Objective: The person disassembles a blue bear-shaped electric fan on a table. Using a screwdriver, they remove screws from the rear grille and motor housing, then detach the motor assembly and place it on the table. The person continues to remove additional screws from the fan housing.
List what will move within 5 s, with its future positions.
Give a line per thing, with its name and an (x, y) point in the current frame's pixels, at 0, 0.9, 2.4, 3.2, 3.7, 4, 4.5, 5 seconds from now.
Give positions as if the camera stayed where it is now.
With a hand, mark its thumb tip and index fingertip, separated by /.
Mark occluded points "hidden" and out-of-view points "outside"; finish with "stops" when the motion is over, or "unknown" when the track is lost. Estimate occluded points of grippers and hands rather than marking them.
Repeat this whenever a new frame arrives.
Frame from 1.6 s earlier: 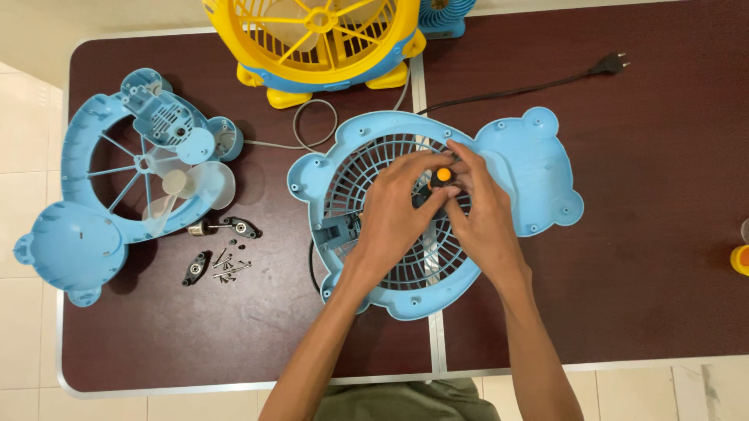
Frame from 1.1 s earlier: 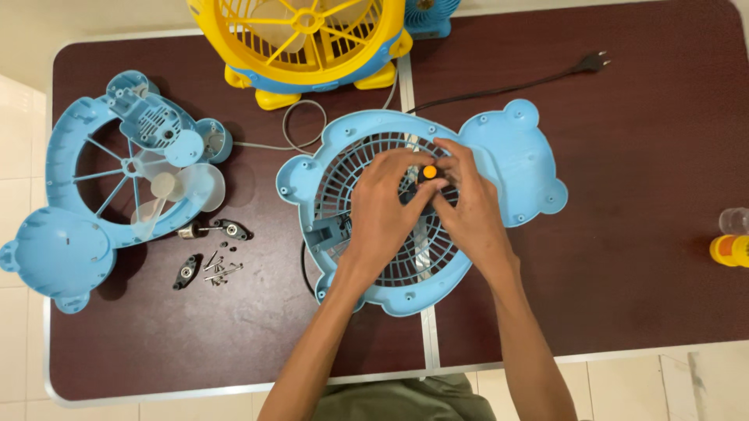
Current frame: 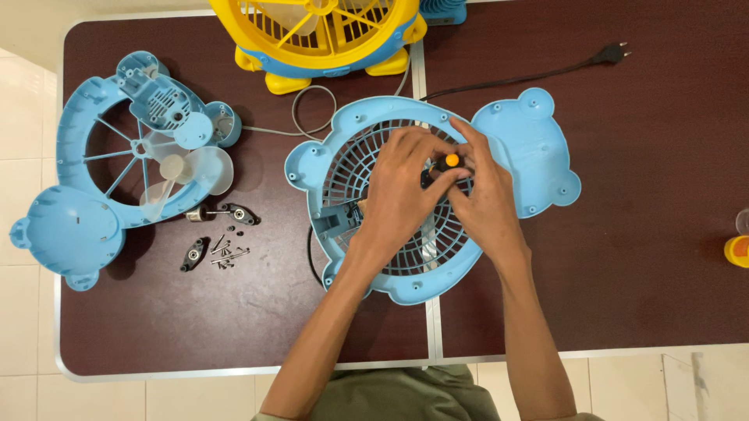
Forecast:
orange and black screwdriver: (448, 164) (443, 165) (456, 158) stops
left hand: (461, 176)/(450, 154) (458, 171)/(447, 155) (418, 181)/(428, 175) (416, 179)/(430, 163) (412, 180)/(431, 166) (417, 174)/(429, 166) (417, 177)/(423, 170) (418, 176)/(428, 165)
right hand: (440, 180)/(452, 120) (437, 186)/(453, 126) (449, 166)/(462, 135) (445, 166)/(458, 134) stops

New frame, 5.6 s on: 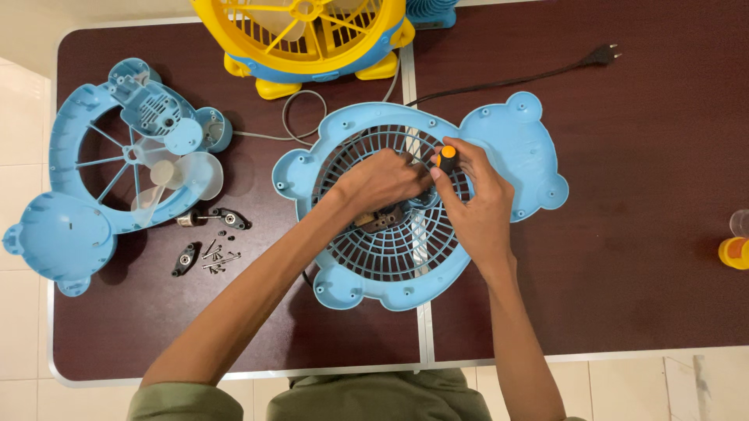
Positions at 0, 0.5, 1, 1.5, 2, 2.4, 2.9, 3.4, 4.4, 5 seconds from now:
orange and black screwdriver: (445, 158) (446, 156) (448, 161) (421, 156) (231, 226) (202, 244) (214, 238) (247, 215) (437, 195) (439, 197)
small metal screw: hidden hidden hidden (330, 182) (203, 234) hidden hidden hidden hidden hidden
left hand: (410, 178)/(418, 169) (406, 177)/(411, 172) (414, 179)/(425, 168) (326, 189)/(322, 176) (199, 242)/(190, 232) (201, 259)/(196, 252) (200, 254)/(196, 245) (217, 229)/(214, 219) (413, 210)/(416, 190) (405, 203)/(421, 186)
right hand: (434, 170)/(443, 140) (435, 168)/(444, 137) (437, 168)/(450, 141) (418, 159)/(442, 134) (238, 234)/(242, 199) (205, 251)/(201, 225) (218, 243)/(214, 218) (250, 219)/(254, 189) (432, 204)/(439, 173) (436, 205)/(441, 178)

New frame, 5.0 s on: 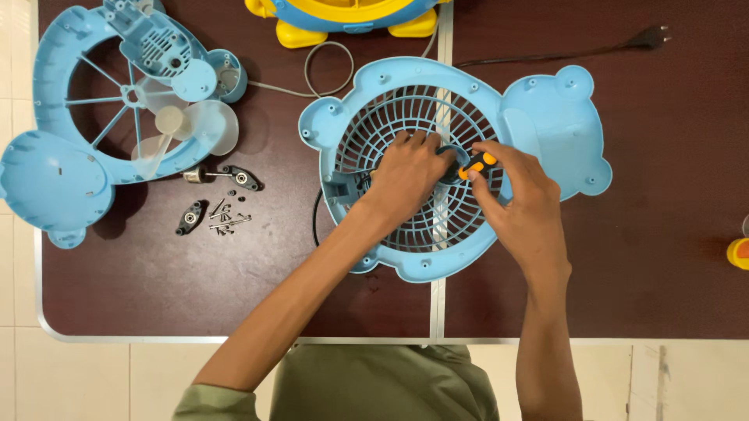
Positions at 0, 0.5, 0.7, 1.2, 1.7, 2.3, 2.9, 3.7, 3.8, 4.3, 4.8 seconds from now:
orange and black screwdriver: (475, 166) (470, 166) (469, 168) (467, 171) (468, 168) (463, 168) stops
left hand: (429, 173)/(447, 156) (423, 174)/(442, 150) (421, 172)/(439, 151) (424, 164)/(440, 146) (465, 180)/(477, 146) (467, 181)/(478, 150) (464, 186)/(472, 162) (457, 185)/(468, 160) (461, 188)/(463, 162) (458, 179)/(479, 152) (471, 186)/(471, 156)
right hand: (471, 175)/(480, 145) (464, 176)/(475, 146) (465, 178)/(474, 150) (466, 185)/(470, 155) (462, 183)/(480, 158) (459, 181)/(472, 161) (459, 186)/(470, 159) (454, 188)/(464, 160) (448, 189)/(461, 161) (457, 183)/(467, 161) (455, 183)/(471, 158)

